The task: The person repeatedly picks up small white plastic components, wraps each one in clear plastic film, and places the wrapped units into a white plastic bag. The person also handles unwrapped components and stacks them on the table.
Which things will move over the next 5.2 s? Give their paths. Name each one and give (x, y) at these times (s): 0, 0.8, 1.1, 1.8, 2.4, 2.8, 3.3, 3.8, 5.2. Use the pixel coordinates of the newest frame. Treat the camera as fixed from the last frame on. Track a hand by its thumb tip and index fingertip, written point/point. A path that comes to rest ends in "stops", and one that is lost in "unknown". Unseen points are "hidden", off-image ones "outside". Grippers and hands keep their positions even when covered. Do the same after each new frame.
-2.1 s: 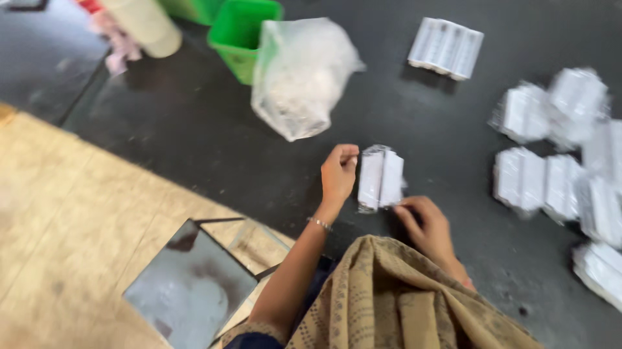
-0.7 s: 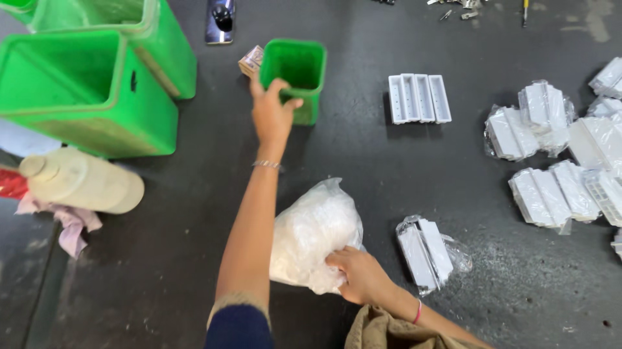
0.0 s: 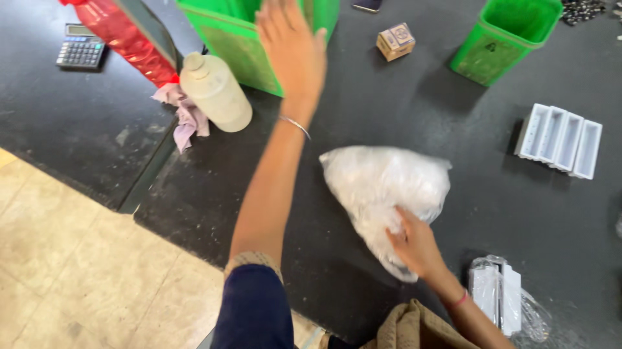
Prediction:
large green bin: (243, 44) (321, 69) (320, 83) (318, 114) (318, 114) (318, 114) (318, 114) (318, 114) (294, 117)
white plastic bag: (389, 199) (387, 166) (384, 174) (382, 191) (382, 191) (386, 167) (392, 155) (379, 158) (379, 154)
clear plastic wrapper: (505, 299) (505, 299) (505, 299) (481, 318) (499, 316) stops
left hand: (322, 31)/outside (359, 96)/(349, 91) (357, 110)/(346, 101) (348, 226)/(360, 197) (411, 210)/(410, 205) (356, 205)/(325, 167) (394, 223)/(385, 220) (376, 226)/(370, 210) (366, 150)/(356, 156)
right hand: (388, 231)/(395, 207) (368, 185)/(376, 165) (363, 213)/(372, 182) outside (398, 327)/(391, 308) (356, 194)/(372, 174) (388, 187)/(392, 163) (371, 190)/(385, 157) (374, 188)/(394, 148)

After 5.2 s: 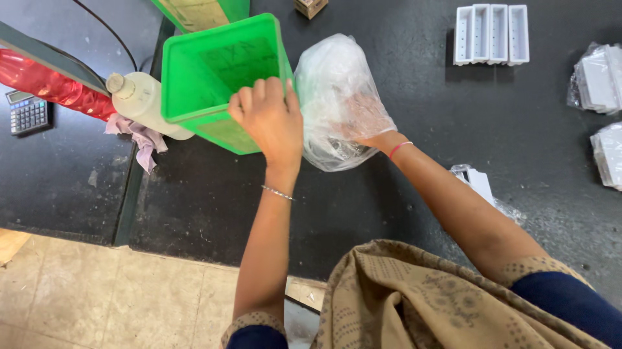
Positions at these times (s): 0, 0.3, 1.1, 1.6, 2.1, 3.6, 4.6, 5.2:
large green bin: (225, 82) (227, 86) (278, 116) stops
white plastic bag: (338, 102) (334, 104) (315, 107) (315, 107) (315, 107) (315, 107) (346, 100) (338, 89)
white plastic tray: (461, 176) (461, 176) (461, 176) (477, 229) (474, 226) (551, 197) (552, 191) (542, 193)
white plastic tray: (480, 185) (480, 185) (480, 185) (500, 222) (502, 215) (557, 221) (555, 216) (544, 217)
clear plastic wrapper: (478, 187) (478, 187) (478, 187) (489, 234) (484, 219) (468, 241) hidden hidden
left hand: (290, 84)/(283, 93) (287, 99)/(274, 101) (439, 228)/(439, 206) (503, 259)/(500, 251) (488, 204)/(478, 197) (457, 227)/(457, 220) (350, 149)/(350, 133) (342, 91)/(331, 81)
right hand: (331, 127)/(336, 84) (334, 140)/(346, 98) (524, 244)/(538, 227) (525, 244)/(520, 238) (499, 218)/(502, 188) (597, 212)/(587, 198) (593, 206)/(588, 195) (581, 203)/(576, 193)

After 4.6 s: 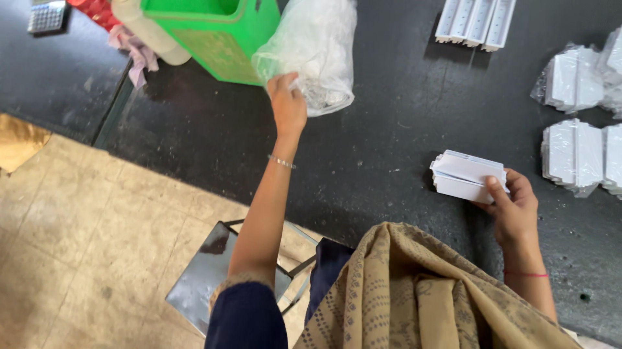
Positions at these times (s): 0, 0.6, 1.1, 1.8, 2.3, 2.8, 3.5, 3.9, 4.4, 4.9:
white plastic bag: (313, 53) (307, 41) (310, 50) stops
white plastic tray: (469, 167) (459, 165) (446, 162) (426, 169) (402, 171) (425, 177) (404, 149) (389, 139) (407, 145) (407, 145)
white plastic tray: (464, 188) (452, 183) (443, 180) (454, 196) (482, 179) (457, 179) (430, 151) (421, 142) stops
white plastic tray: (560, 154) (560, 154) (560, 154) (560, 154) (560, 154) (560, 154) (560, 154) (560, 154) (510, 155) (487, 178)
white plastic tray: (587, 155) (587, 155) (587, 155) (587, 155) (587, 155) (587, 155) (587, 155) (587, 155) (526, 158) (493, 179)
clear plastic wrapper: (573, 156) (573, 156) (573, 156) (573, 156) (573, 156) (573, 156) (573, 156) (573, 156) (514, 157) (490, 178)
left hand: (293, 87)/(295, 71) (301, 36)/(295, 26) (304, 86)/(305, 60) (415, 172)/(416, 155) (401, 176)/(408, 181) (424, 184)/(419, 164) (401, 161)/(399, 141) (389, 149)/(376, 127) (417, 173)/(412, 144) (447, 203)/(444, 177)
right hand: (492, 179)/(495, 172) (483, 175)/(486, 169) (472, 172)/(472, 166) (464, 210)/(473, 178) (466, 201)/(492, 182) (458, 200)/(458, 185) (428, 170)/(428, 156) (493, 153)/(516, 136) (508, 183)/(534, 159) (499, 199)/(507, 180)

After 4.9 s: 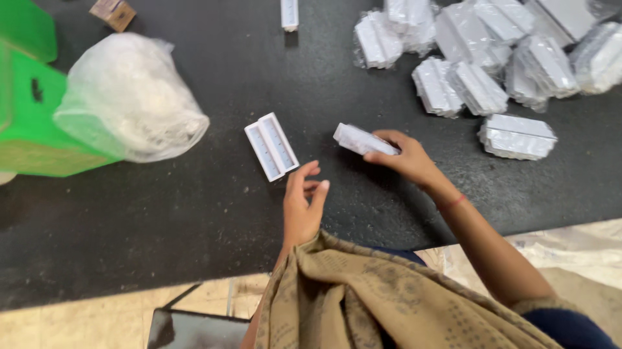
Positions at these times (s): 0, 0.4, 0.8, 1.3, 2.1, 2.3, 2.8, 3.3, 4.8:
white plastic tray: (364, 142) (330, 182) (333, 189) (356, 183) (355, 198) (354, 198) (357, 199) (361, 200) (363, 200)
white plastic tray: (368, 140) (345, 172) (345, 182) (359, 181) (358, 194) (358, 194) (362, 195) (366, 200) (369, 198)
clear plastic wrapper: (365, 141) (338, 175) (339, 184) (358, 183) (356, 192) (355, 193) (359, 194) (362, 197) (365, 195)
left hand: (327, 184)/(316, 163) (326, 175)/(321, 160) (325, 185)/(322, 172) (338, 191)/(325, 174) (352, 192)/(349, 188) (346, 187)/(345, 187) (348, 182)/(347, 180) (354, 183)/(353, 179) (357, 183)/(356, 178)
right hand: (370, 158)/(374, 137) (364, 166)/(344, 172) (360, 177)/(358, 169) (371, 180)/(372, 179) (367, 181)/(364, 188) (360, 178)/(360, 185) (358, 186)/(357, 177) (359, 186)/(363, 179) (368, 182)/(369, 175)

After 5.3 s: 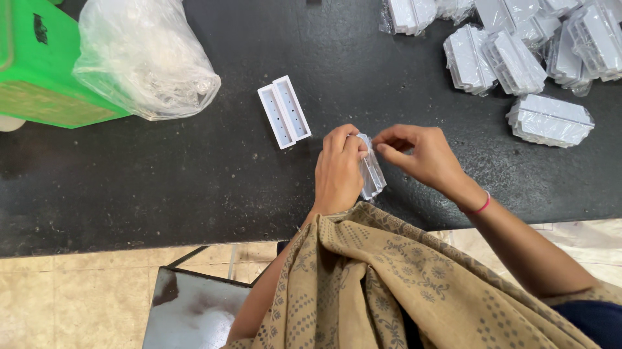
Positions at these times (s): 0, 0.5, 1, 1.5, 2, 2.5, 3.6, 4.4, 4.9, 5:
white plastic tray: (368, 171) (370, 175) (368, 171) (369, 172) (372, 176) (369, 169) (367, 163) (364, 159) (364, 151) (366, 149)
white plastic tray: (374, 168) (376, 173) (374, 168) (375, 171) (378, 176) (374, 166) (373, 160) (371, 156) (370, 147) (373, 144)
clear plastic wrapper: (371, 167) (373, 170) (371, 166) (371, 168) (374, 172) (371, 165) (369, 159) (367, 155) (366, 147) (369, 145)
left hand: (364, 153)/(363, 150) (365, 154)/(365, 144) (363, 152)/(361, 147) (363, 152)/(361, 146) (366, 153)/(365, 145) (363, 152)/(362, 146) (361, 149)/(360, 146) (351, 142)/(348, 141) (365, 143)/(348, 135) (363, 136)/(350, 132)
right hand: (383, 149)/(380, 143) (371, 157)/(374, 147) (375, 151)/(371, 147) (371, 155)/(370, 144) (370, 153)/(375, 145) (378, 153)/(375, 142) (375, 143)/(373, 141) (378, 143)/(382, 139) (383, 137)/(381, 138) (387, 131)/(388, 133)

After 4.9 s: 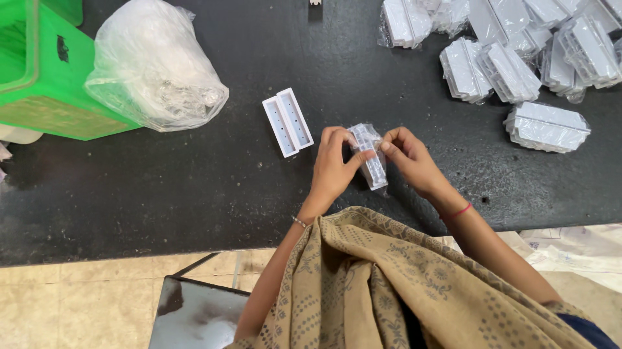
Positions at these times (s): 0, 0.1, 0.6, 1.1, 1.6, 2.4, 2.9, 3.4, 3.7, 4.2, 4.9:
white plastic tray: (367, 159) (369, 157) (370, 159) (367, 161) (372, 161) (336, 186) (279, 200) (284, 191) (291, 175) (283, 170) (298, 174)
white plastic tray: (373, 155) (376, 152) (380, 150) (382, 150) (390, 148) (389, 132) (368, 120) (321, 106) (312, 109) (308, 112) (308, 112)
clear plastic wrapper: (369, 155) (372, 153) (375, 153) (378, 147) (387, 151) (356, 169) (275, 180) (256, 174) (265, 170) (300, 174) (316, 169)
left hand: (368, 151)/(351, 144) (366, 145)/(354, 141) (366, 146)/(362, 142) (358, 136)/(351, 133) (354, 148)/(345, 136) (324, 180)/(316, 166) (259, 197)/(266, 182) (260, 183)/(269, 168) (266, 173)/(264, 160) (269, 158)/(264, 150) (275, 158)/(280, 151)
right hand: (385, 145)/(383, 146) (389, 140)/(390, 141) (374, 156)/(376, 133) (392, 136)/(399, 134) (391, 145)/(397, 139) (403, 128)/(397, 119) (371, 106)/(358, 112) (319, 94)/(325, 92) (311, 97)/(313, 90) (309, 162)/(302, 154) (313, 172)/(311, 152)

